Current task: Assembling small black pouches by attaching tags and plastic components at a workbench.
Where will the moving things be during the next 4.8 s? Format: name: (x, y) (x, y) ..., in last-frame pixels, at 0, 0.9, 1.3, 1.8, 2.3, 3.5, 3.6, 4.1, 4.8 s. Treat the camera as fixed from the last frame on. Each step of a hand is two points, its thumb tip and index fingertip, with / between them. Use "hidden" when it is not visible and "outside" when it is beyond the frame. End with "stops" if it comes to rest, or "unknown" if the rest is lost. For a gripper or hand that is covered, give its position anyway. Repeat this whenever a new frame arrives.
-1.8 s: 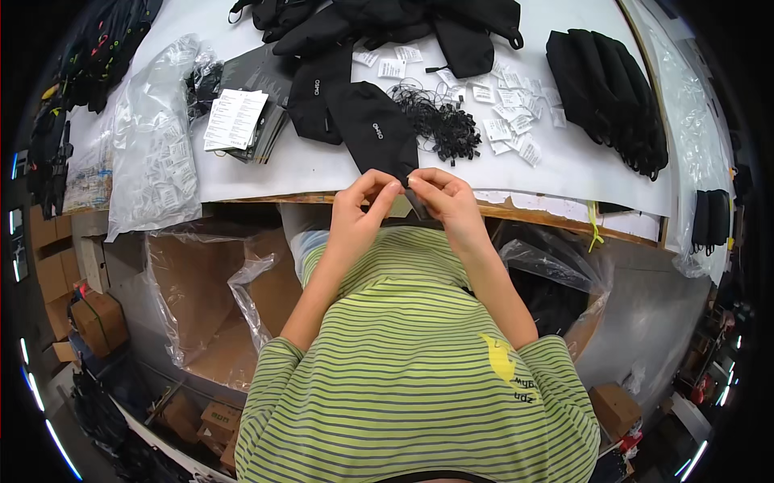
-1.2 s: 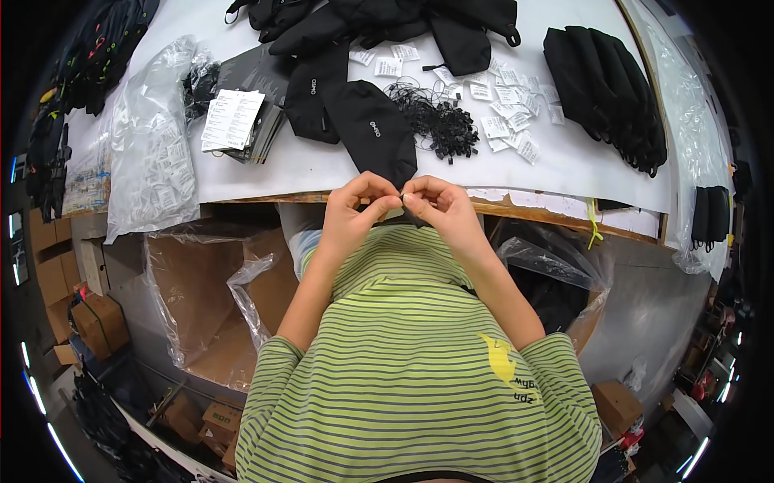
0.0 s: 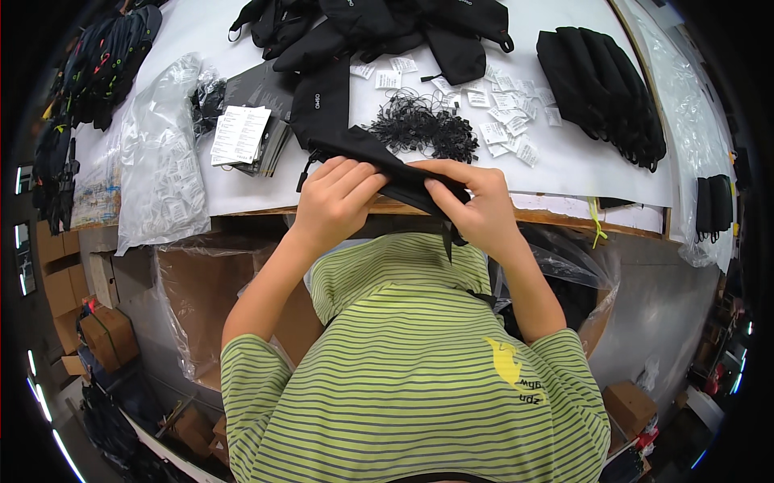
black zip pouch: (387, 173) (389, 178) (391, 175) (384, 178) (369, 246) (415, 278) (430, 278) (395, 252) (395, 274)
black and white hang tag: (447, 242) (433, 242) (441, 236) (436, 233) (531, 185) (418, 211) (416, 236) hidden hidden
small white sachet: (388, 80) (388, 80) (388, 80) (388, 80) (388, 80) (388, 80) (388, 80) (389, 92) (419, 247)
left hand: (370, 188)/(380, 176) (365, 191)/(377, 173) (360, 203)/(371, 189) (362, 198)/(354, 190) (353, 247)/(342, 235) (389, 291)/(385, 274) (399, 282)/(399, 267) (395, 109)/(397, 96) (400, 227)/(401, 214)
right hand: (431, 184)/(416, 164) (428, 189)/(410, 174) (437, 165)/(425, 145) (429, 207)/(412, 191) (522, 195)/(513, 179) (432, 210)/(447, 218) (425, 252)/(449, 249) (435, 275)/(431, 269) (435, 293)/(432, 289)

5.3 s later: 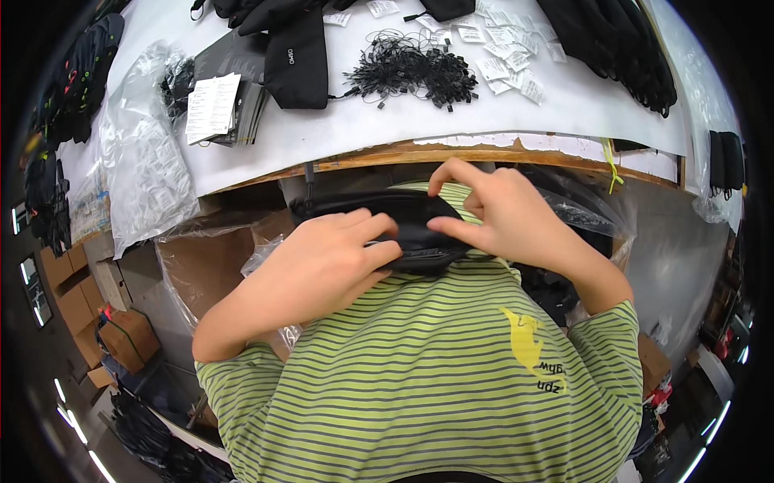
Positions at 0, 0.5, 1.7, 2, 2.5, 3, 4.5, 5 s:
black zip pouch: (393, 232) (386, 226) (395, 169) (407, 166) (387, 147) (333, 110) hidden (650, 49)
left hand: (384, 281)/(396, 252) (394, 255)/(424, 232) (404, 167)/(398, 137) (414, 162)/(404, 139) (382, 131)/(392, 115) (324, 99)/(350, 90) (228, 132)/(245, 127) (255, 125)/(263, 118)
right hand: (442, 232)/(446, 206) (443, 221)/(437, 208) (438, 119)/(427, 102) (448, 107)/(455, 94) (433, 152)/(441, 144) (419, 192)/(426, 166) unknown

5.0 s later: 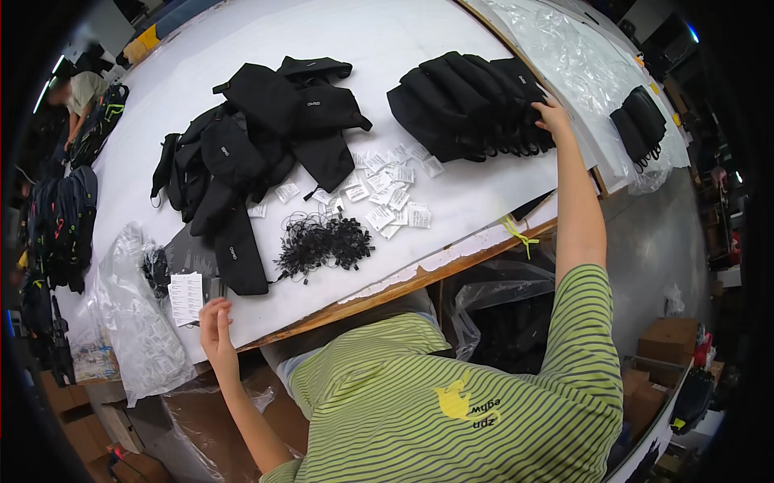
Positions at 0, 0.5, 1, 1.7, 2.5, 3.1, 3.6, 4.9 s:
black and white hang tag: (192, 297) (192, 293) (181, 283) (288, 309) (283, 309) (294, 307) (310, 304) (336, 334)
small white sachet: hidden (356, 193) (322, 207) (337, 204) (456, 195) (423, 181) (416, 185) hidden
left hand: (222, 312)/(226, 305) (214, 292)/(194, 278) (186, 288)/(183, 289) (293, 318)/(286, 302) (291, 307)/(288, 294) (297, 302)/(292, 292) (312, 297)/(305, 286) (327, 298)/(330, 295)
right hand: (528, 103)/(531, 93) (417, 188)/(416, 183) (317, 213)/(320, 205) (331, 209)/(339, 204) (443, 198)/(448, 196) (411, 188)/(414, 183) (410, 189)/(415, 187) (337, 293)/(344, 299)

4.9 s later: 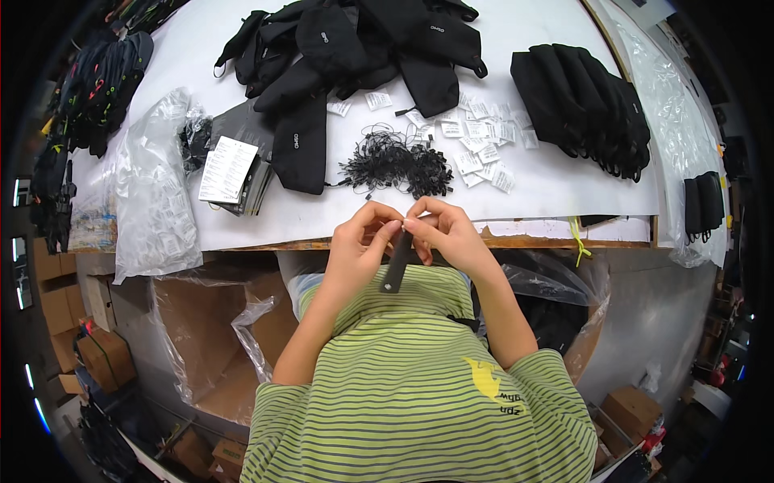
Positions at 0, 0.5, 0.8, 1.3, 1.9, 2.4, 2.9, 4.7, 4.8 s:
black zip pouch: hidden (367, 76) (392, 96) (400, 148) (395, 154) (395, 156) (392, 159) (382, 167) (382, 167)
black zip pouch: (431, 83) (431, 83) (445, 96) (455, 117) stops
black and white hang tag: (397, 262) (419, 236) (441, 214) (441, 222) (430, 232) (427, 239) (425, 243) (413, 251) (413, 251)
black string tag fastener: (404, 221) (440, 214) (445, 193) (420, 203) (426, 207) (423, 219) (423, 222) hidden hidden
left hand: (394, 221)/(397, 219) (348, 101)/(336, 94) (401, 129)/(392, 124) (410, 196)/(410, 189) (409, 209)/(408, 212) (414, 226)/(407, 225) (415, 230)/(409, 225) (146, 338)/(95, 311) (143, 337)/(97, 306)
right hand: (408, 220)/(410, 228) (444, 218)/(436, 223) (444, 199)/(441, 199) (420, 208)/(422, 199) (447, 203)/(452, 203) (430, 216)/(428, 217) (427, 220)/(431, 220) unknown

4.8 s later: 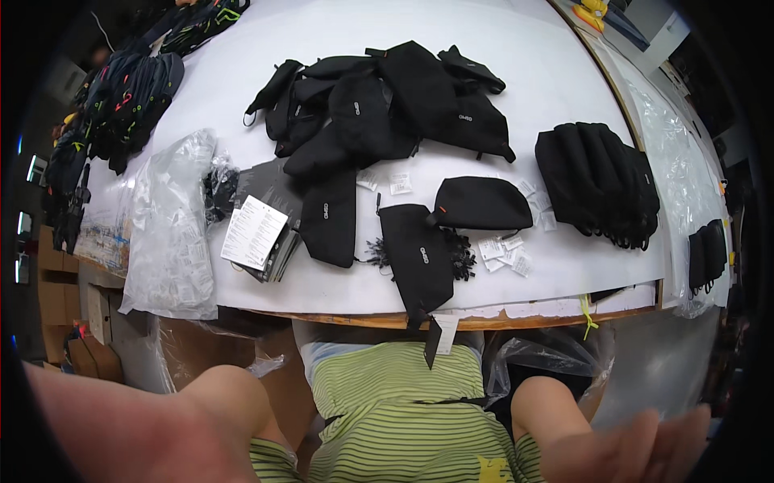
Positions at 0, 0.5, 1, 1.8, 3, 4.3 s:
black zip pouch: (416, 256) (416, 256) (414, 251) (404, 252) (385, 289) (382, 379)
black and white hang tag: (440, 337) (440, 337) (440, 337) (434, 352) (471, 365) (441, 298)
black string tag fastener: hidden hidden hidden hidden (462, 310) (443, 333)
left hand: (178, 415)/(126, 380) (157, 430)/(126, 395) (226, 352)/(231, 292) (388, 292)/(371, 260) (353, 298)/(361, 285) (369, 396)/(360, 386)

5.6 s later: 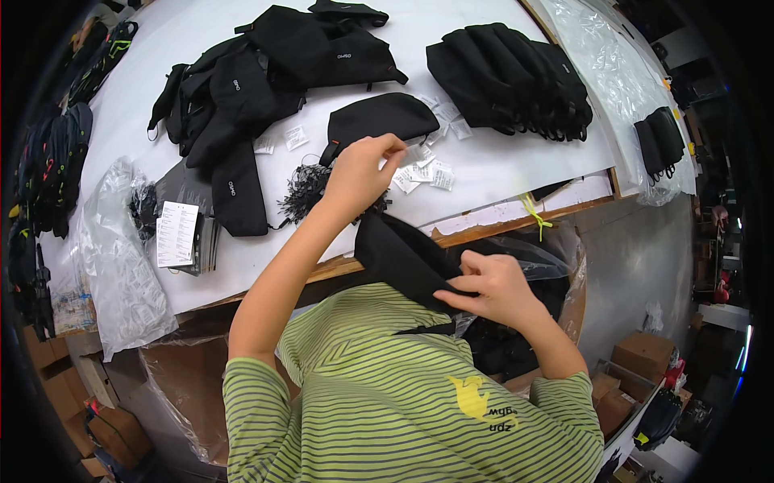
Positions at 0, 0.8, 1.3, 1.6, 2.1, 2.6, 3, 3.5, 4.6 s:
black zip pouch: (405, 260) (326, 220) (357, 255) (351, 259) (351, 269) (343, 274) (306, 246) (302, 248) (363, 258)
left hand: (403, 165)/(400, 159) (329, 226)/(327, 205) (362, 257)/(363, 238) (354, 261)/(360, 236) (348, 271)/(360, 230) (329, 222)/(346, 217) (287, 191)/(305, 193) (280, 194)/(300, 193) (316, 272)/(312, 252)
right hand: (441, 298)/(455, 287) (408, 225)/(379, 224) (390, 198)/(396, 188) (389, 200)/(393, 187) (399, 211)/(402, 200) (368, 251)/(367, 239) (352, 318)/(347, 308) (351, 327)/(348, 314) (401, 242)/(390, 227)

